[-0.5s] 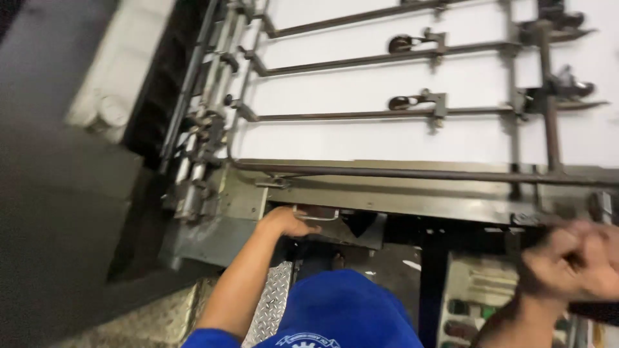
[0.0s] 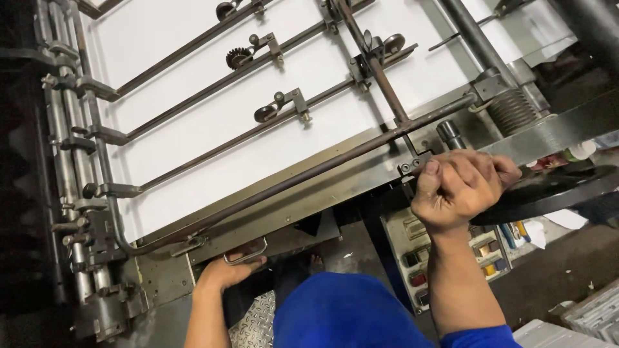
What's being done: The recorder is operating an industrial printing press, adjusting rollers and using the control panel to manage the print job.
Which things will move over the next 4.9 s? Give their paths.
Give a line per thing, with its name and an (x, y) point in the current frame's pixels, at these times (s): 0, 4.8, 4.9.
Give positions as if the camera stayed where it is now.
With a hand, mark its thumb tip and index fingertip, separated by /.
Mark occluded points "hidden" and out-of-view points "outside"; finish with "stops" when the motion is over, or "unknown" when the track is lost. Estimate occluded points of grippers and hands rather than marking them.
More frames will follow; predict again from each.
left hand: (263, 262)/(256, 249) outside outside
right hand: (430, 160)/(427, 171) (485, 168)/(480, 175) (492, 158)/(480, 172)

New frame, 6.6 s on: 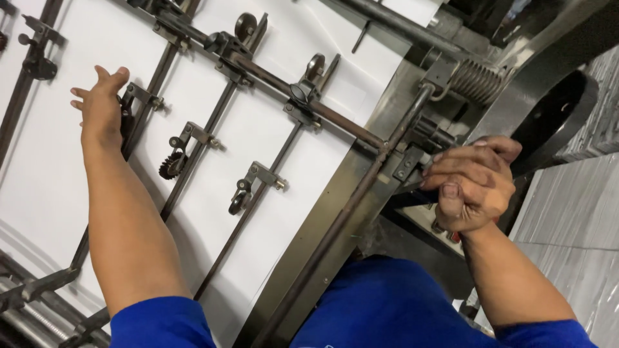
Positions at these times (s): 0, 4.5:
right hand: (444, 176)/(431, 185) (447, 224)/(445, 202)

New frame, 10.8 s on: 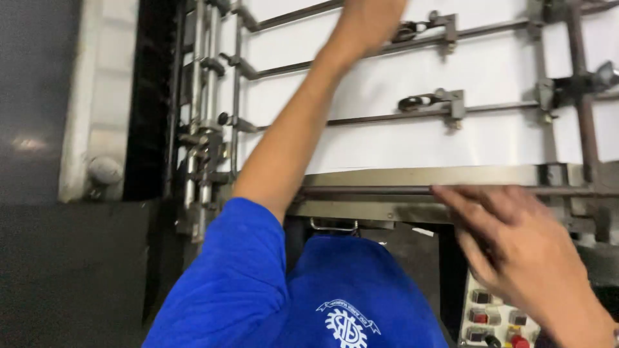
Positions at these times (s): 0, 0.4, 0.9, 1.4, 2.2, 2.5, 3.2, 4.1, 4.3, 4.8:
metal guide frame with rods and wheels: (406, 46) (406, 46) (406, 46) (325, 84) outside hidden hidden hidden hidden hidden
large white paper sheet: (372, 82) (372, 82) (372, 82) (372, 82) (372, 82) (372, 82) (372, 82) (288, 54) (274, 60) (331, 65)
small metal latch lever: hidden (245, 182) (275, 196) (274, 225) stops
left hand: outside (276, 211)/(273, 201) (266, 198)/(259, 186) (273, 203)/(282, 187) (292, 171)/(307, 162) (292, 167)/(305, 156) (287, 174)/(301, 164) (280, 181)/(287, 168) (278, 179)/(285, 166) (256, 152)/(248, 131)
right hand: (450, 231)/(429, 192) (318, 186)/(338, 139) (324, 185)/(343, 145) (315, 224)/(308, 199) unknown

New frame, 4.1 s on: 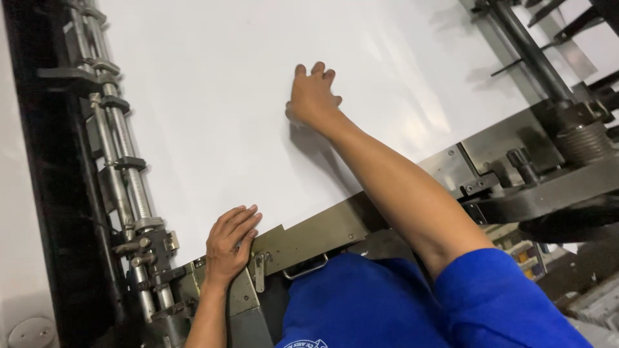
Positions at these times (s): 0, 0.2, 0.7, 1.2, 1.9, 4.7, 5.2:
large white paper sheet: (232, 97) (227, 104) (248, 124) (297, 123) (328, 117) hidden (287, 89)
left hand: (256, 230)/(260, 215) (254, 229)/(257, 214) (223, 209)/(210, 189) (226, 183)/(212, 164) (227, 156)/(190, 144) unknown
right hand: (291, 109)/(302, 73) (287, 98)/(306, 71) (356, 68)/(373, 67) (423, 75)/(447, 59) (441, 82)/(475, 79) (502, 275)/(508, 249) (504, 274)/(509, 248)

